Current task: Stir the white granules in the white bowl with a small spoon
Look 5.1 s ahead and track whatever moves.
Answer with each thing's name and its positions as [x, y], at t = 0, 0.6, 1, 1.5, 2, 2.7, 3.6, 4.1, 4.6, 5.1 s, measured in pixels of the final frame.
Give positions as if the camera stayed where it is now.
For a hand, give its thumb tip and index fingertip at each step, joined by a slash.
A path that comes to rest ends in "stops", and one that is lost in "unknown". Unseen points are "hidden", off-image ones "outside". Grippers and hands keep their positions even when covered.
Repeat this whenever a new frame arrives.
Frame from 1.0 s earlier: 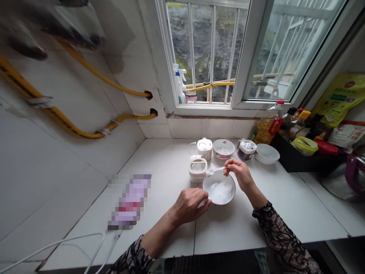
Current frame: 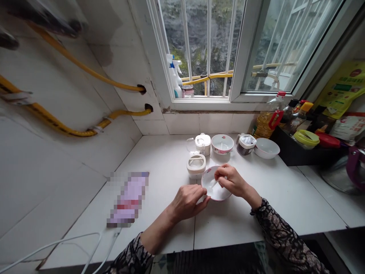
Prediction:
small white plastic spoon: [214, 185] [218, 177] [214, 169] [206, 161] [215, 182] [217, 178] [221, 179] [211, 160] [209, 161] [213, 177]
right hand: [221, 178]/[219, 184] [228, 168]/[226, 169] [226, 164]/[224, 164] [218, 165]/[213, 168] [221, 178]/[219, 183] [228, 169]/[226, 171] [229, 171]/[227, 173] [221, 160]/[220, 160] [222, 163]/[220, 162] [219, 172]/[215, 177]

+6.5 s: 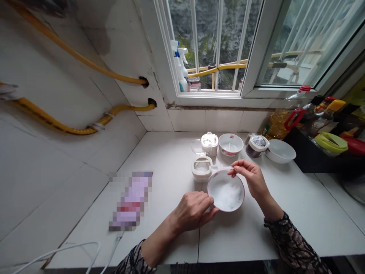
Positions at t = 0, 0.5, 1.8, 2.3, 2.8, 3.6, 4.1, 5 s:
small white plastic spoon: [221, 168] [215, 166] [228, 188] [227, 191] [229, 186] [215, 168] [225, 188] [224, 178]
right hand: [234, 166]/[232, 167] [232, 172]/[226, 171] [237, 179]/[234, 183] [234, 183]/[231, 189] [239, 174]/[236, 177] [230, 173]/[225, 174] [232, 181]/[229, 187] [237, 171]/[235, 172]

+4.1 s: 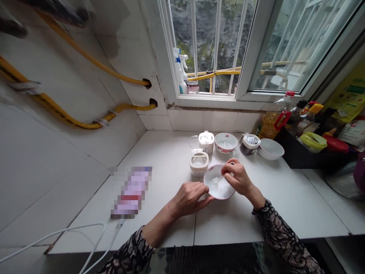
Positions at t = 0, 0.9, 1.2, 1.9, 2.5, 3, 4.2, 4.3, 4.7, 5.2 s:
small white plastic spoon: [219, 180] [218, 170] [211, 161] [217, 183] [220, 180] [221, 179] [216, 159] [212, 158] [219, 172] [218, 185]
right hand: [226, 174]/[223, 178] [230, 164]/[228, 165] [220, 164]/[217, 165] [222, 176]/[220, 183] [230, 171]/[226, 173] [229, 170]/[226, 173] [228, 160]/[225, 159] [223, 163]/[219, 163] [229, 167]/[225, 170] [225, 176]/[223, 181]

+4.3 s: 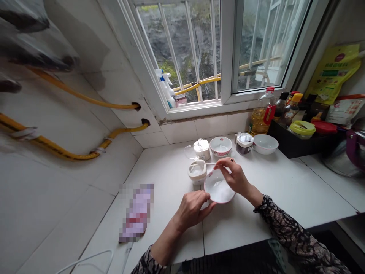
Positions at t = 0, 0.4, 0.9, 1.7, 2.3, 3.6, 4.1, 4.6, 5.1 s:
small white plastic spoon: [207, 164] [217, 176] [218, 188] [217, 174] [206, 165] [220, 181] [209, 165] [215, 170] [222, 185]
right hand: [219, 166]/[215, 167] [225, 169]/[222, 173] [224, 179]/[222, 184] [227, 167]/[225, 168] [218, 169]/[213, 172] [228, 170]/[226, 173] [220, 165]/[218, 166] [226, 168]/[223, 172] [227, 177]/[227, 182]

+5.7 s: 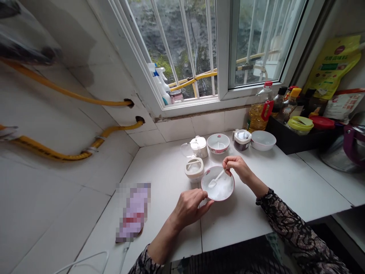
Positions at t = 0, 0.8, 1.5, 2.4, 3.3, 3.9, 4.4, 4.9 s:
small white plastic spoon: [217, 178] [211, 164] [218, 187] [222, 185] [200, 168] [218, 179] [218, 185] [218, 177]
right hand: [227, 167]/[225, 169] [223, 162]/[220, 166] [224, 178]/[222, 182] [229, 172]/[228, 175] [211, 168]/[208, 172] [224, 173]/[223, 179] [226, 176]/[224, 179] [229, 167]/[227, 169]

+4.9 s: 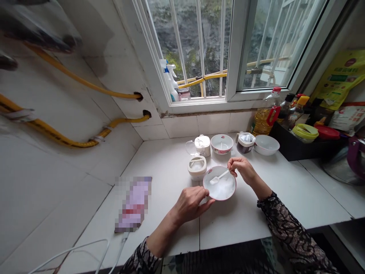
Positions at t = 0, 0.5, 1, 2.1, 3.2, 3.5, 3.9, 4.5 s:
small white plastic spoon: [220, 177] [207, 161] [216, 167] [219, 176] [217, 174] [217, 176] [217, 175] [220, 171]
left hand: [213, 198]/[207, 200] [213, 199]/[207, 200] [213, 199]/[207, 200] [199, 179]/[200, 178] [201, 186]/[206, 179] [190, 183]/[192, 180] [200, 190]/[205, 187] [209, 200]/[211, 197]
right hand: [232, 168]/[230, 169] [218, 164]/[215, 166] [229, 164]/[227, 167] [226, 172]/[223, 177] [224, 171]/[220, 175] [223, 171]/[220, 175] [224, 170]/[220, 174] [225, 167]/[222, 170]

